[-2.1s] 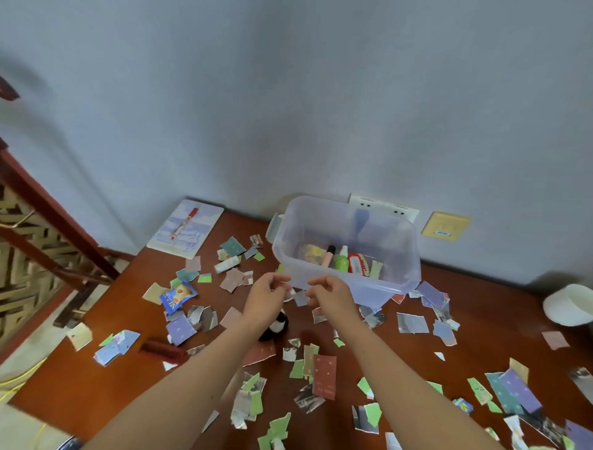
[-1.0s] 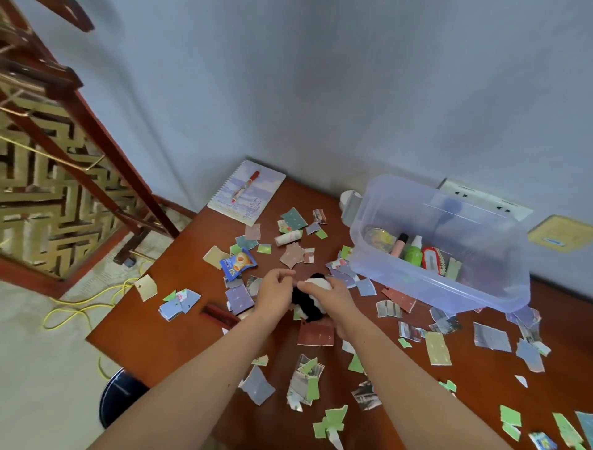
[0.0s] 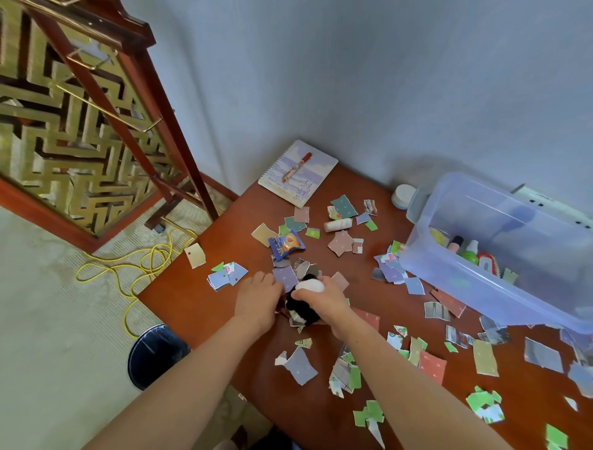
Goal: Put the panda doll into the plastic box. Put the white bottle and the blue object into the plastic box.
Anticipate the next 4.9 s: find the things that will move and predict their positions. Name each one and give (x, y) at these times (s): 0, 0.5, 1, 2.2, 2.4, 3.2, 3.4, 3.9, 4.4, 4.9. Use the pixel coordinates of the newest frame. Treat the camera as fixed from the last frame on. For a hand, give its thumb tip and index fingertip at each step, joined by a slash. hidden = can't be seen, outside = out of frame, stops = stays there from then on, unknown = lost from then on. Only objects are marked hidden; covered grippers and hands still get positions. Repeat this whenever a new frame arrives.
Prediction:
panda plush doll: (305, 300) (312, 295) (398, 260) (450, 254) (440, 256) (446, 253) stops
dark red comb: (278, 286) (283, 282) (361, 239) hidden hidden (424, 235) stops
white jar with blue lid: (403, 196) (403, 196) (403, 196) (403, 196) (403, 196) (403, 196) (403, 196) (401, 195) (398, 201) (372, 193)
left hand: (270, 297)/(281, 284) (285, 286)/(272, 278) (380, 238)/(371, 239) (464, 218)/(443, 232) (461, 216)/(443, 229) (410, 183)/(414, 178) (400, 183)/(402, 176) (385, 204)/(384, 189) (394, 207)/(391, 193) (394, 195)/(373, 181)
right hand: (291, 292)/(307, 281) (305, 285)/(316, 279) (398, 244)/(403, 243) (453, 245)/(451, 242) (451, 251)/(444, 247) (451, 183)/(440, 174) (439, 163)/(430, 156) (412, 187)/(408, 180) (406, 194)/(403, 189) (388, 174)/(380, 181)

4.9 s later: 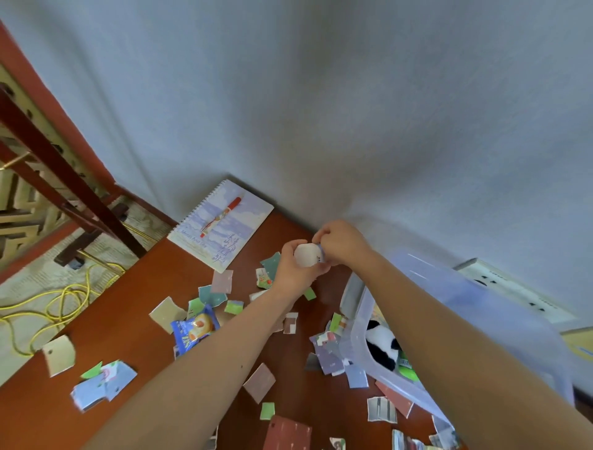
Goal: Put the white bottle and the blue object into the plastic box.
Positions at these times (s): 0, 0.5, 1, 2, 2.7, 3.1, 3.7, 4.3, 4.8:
white jar with blue lid: (309, 255) (253, 286) (173, 324) (156, 340) (266, 348) (396, 358) (469, 356) (442, 391) (440, 386)
blue snack packet: (196, 329) (196, 329) (196, 329) (193, 349) (307, 347) (444, 392) (515, 380) (457, 363) (456, 357)
left hand: (331, 267)/(307, 245) (262, 297)/(239, 276) (182, 330)/(161, 313) (148, 328)/(159, 332) (256, 325)/(268, 340) (415, 370)/(397, 345) (480, 365)/(460, 336) (444, 381)/(439, 369) (434, 358)/(442, 364)
right hand: (323, 239)/(316, 246) (284, 274)/(265, 268) (217, 321)/(204, 312) (196, 353)/(195, 334) (304, 337)/(311, 329) (450, 388)/(454, 371) (526, 393)/(538, 352) (469, 373)/(465, 362) (484, 362)/(468, 333)

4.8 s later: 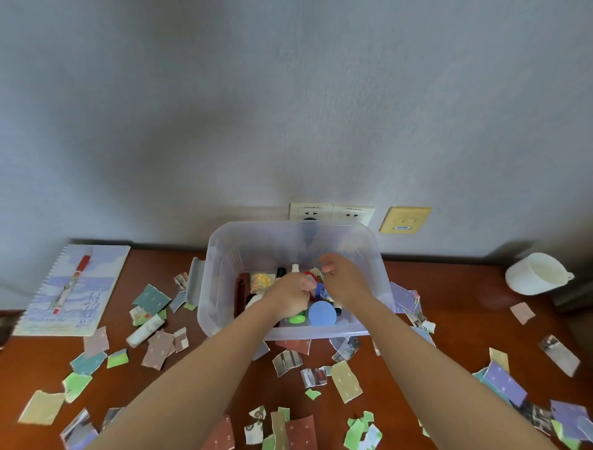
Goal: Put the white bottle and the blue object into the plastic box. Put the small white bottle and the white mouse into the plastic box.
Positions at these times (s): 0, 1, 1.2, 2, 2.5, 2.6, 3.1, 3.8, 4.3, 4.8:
small white bottle: (145, 330) hidden hidden (159, 324) (159, 341) (163, 351) (243, 400) (451, 449) hidden hidden
left hand: (301, 294)/(313, 295) (138, 332)/(146, 323) (135, 342)/(139, 331) (149, 327)/(156, 310) (155, 343)/(158, 326) (154, 353)/(162, 336) (251, 399)/(255, 402) (454, 436)/(449, 439) outside outside
right hand: (333, 275)/(320, 260) (188, 336)/(163, 328) (167, 352)/(151, 332) (182, 339)/(184, 315) (193, 356)/(191, 334) (201, 365)/(197, 344) (281, 415)/(277, 389) outside outside outside

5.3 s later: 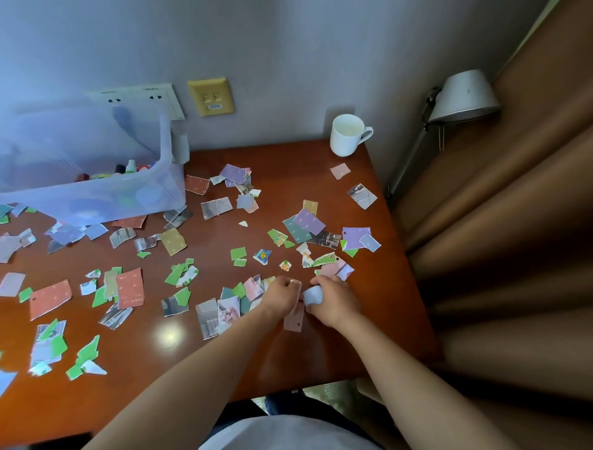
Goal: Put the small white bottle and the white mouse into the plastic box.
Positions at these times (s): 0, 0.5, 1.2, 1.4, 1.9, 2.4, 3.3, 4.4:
small white bottle: hidden hidden (99, 222) (77, 196) (32, 141) (75, 153) hidden (78, 176)
bluish white mouse: (312, 295) (285, 272) (136, 213) (100, 181) (76, 140) (100, 160) (108, 173) (108, 173)
left hand: (295, 284)/(297, 294) (265, 274)/(271, 283) (91, 213)/(102, 223) (49, 176)/(60, 184) (24, 137)/(43, 137) (69, 150)/(81, 151) (42, 147)/(51, 136) outside
right hand: (306, 301)/(311, 277) (277, 271)/(279, 264) (133, 201)/(135, 204) (97, 169)/(102, 171) (72, 139)/(72, 130) (94, 160)/(102, 152) (83, 152)/(74, 143) (24, 255)/(21, 249)

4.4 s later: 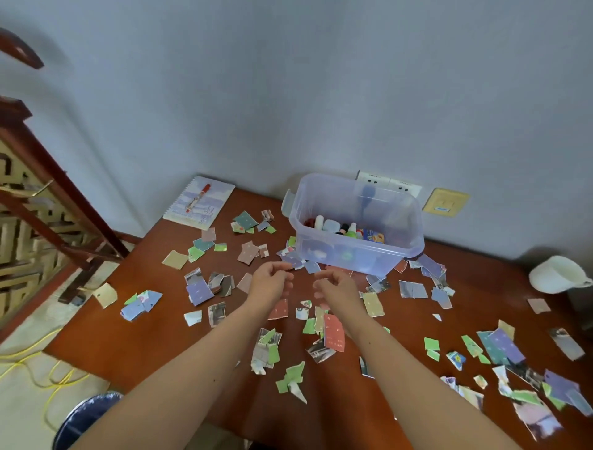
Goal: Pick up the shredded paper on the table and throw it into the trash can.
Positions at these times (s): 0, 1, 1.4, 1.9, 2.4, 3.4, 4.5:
bunch of torn paper scraps: (246, 221) (246, 221) (246, 221) (251, 224) (247, 225) (252, 237) (251, 240)
left hand: (280, 275)/(289, 268) (218, 236)/(220, 229) (232, 214)/(230, 205) (247, 220)/(249, 202) (244, 213)/(242, 210) (247, 228)/(247, 212) (242, 237)/(243, 228)
right hand: (318, 281)/(314, 275) (247, 238)/(253, 226) (249, 218)/(261, 210) (262, 212)/(272, 204) (268, 212)/(268, 213) (257, 235)/(254, 230) (264, 234)/(263, 231)

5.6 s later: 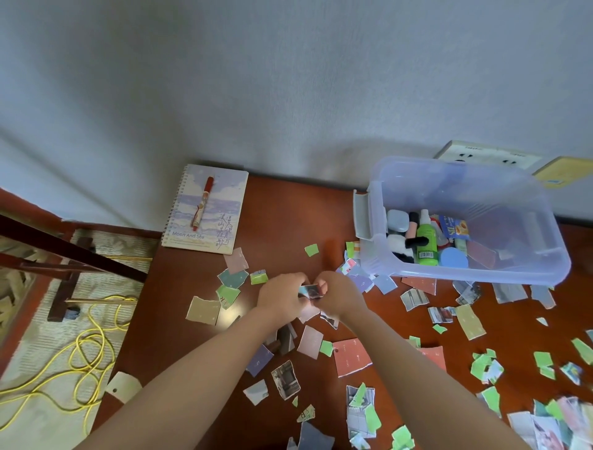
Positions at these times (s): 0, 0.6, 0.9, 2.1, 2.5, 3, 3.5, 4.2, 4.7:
bunch of torn paper scraps: (310, 291) (317, 302) (324, 342) outside outside outside outside hidden hidden
left hand: (307, 293)/(305, 285) (321, 302)/(316, 288) (325, 338)/(320, 332) outside outside outside outside outside outside
right hand: (311, 295)/(314, 289) (330, 302)/(322, 296) (338, 349)/(330, 334) outside outside outside outside/(163, 442) outside outside

